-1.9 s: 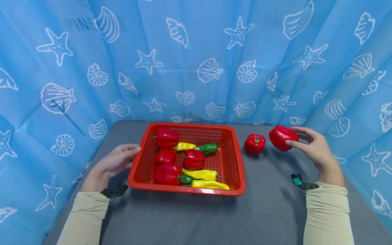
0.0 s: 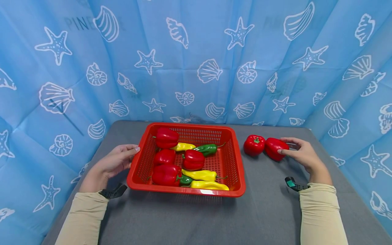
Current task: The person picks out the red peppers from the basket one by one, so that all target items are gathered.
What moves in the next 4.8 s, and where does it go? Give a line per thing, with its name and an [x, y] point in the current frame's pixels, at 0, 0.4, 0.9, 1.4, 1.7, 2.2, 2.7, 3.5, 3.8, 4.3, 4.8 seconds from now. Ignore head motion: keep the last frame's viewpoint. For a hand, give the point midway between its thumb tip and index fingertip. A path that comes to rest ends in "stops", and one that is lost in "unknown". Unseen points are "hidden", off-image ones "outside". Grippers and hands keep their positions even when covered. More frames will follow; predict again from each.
right hand: [284, 144] [283, 143] [283, 143] [284, 143] [285, 141] [286, 136] [276, 130] [241, 127] [227, 125] [203, 125] [191, 137]

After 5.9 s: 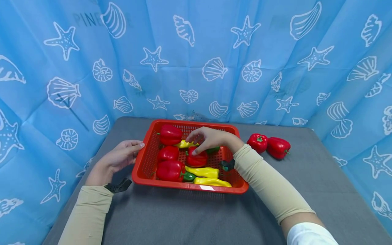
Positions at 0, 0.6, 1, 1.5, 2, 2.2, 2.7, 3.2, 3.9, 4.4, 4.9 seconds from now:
red bell pepper: [197, 157] [197, 157] [197, 157] [197, 157] [197, 157] [197, 157] [196, 156] [194, 152] [196, 141] [207, 138] [224, 134]
right hand: [194, 148] [194, 151] [195, 152] [195, 153] [195, 153] [195, 153] [194, 151] [193, 146] [199, 136] [211, 133] [232, 129]

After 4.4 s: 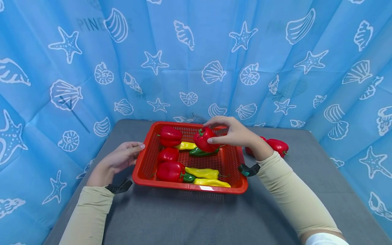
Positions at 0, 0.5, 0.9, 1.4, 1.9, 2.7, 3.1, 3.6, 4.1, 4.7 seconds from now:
red bell pepper: [206, 139] [225, 134] [241, 131] [254, 132] [267, 130] [292, 132] [301, 136] [302, 141] [300, 144] [297, 146]
right hand: [210, 134] [231, 130] [247, 126] [261, 127] [276, 124] [304, 127] [314, 131] [314, 138] [310, 141] [307, 143]

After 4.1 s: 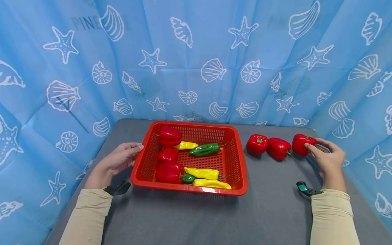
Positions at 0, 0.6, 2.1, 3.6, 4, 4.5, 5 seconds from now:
right hand: [314, 141] [311, 143] [310, 145] [294, 108] [258, 93] [215, 94] [192, 107]

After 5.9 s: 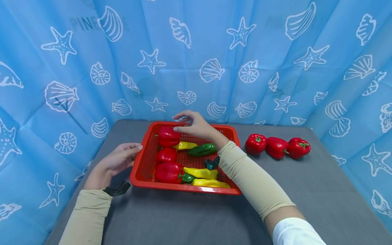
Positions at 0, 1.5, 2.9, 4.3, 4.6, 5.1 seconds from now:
right hand: [178, 123] [175, 134] stops

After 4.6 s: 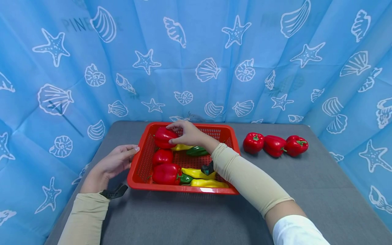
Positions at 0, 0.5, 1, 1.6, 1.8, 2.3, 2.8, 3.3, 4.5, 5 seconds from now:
red bell pepper: [165, 137] [165, 136] [162, 131] [174, 123] [181, 122] [198, 125] [216, 127] [230, 134] [243, 142] [245, 143]
right hand: [172, 136] [172, 134] [170, 128] [182, 121] [190, 120] [208, 123] [228, 127] [243, 133] [256, 141] [257, 142]

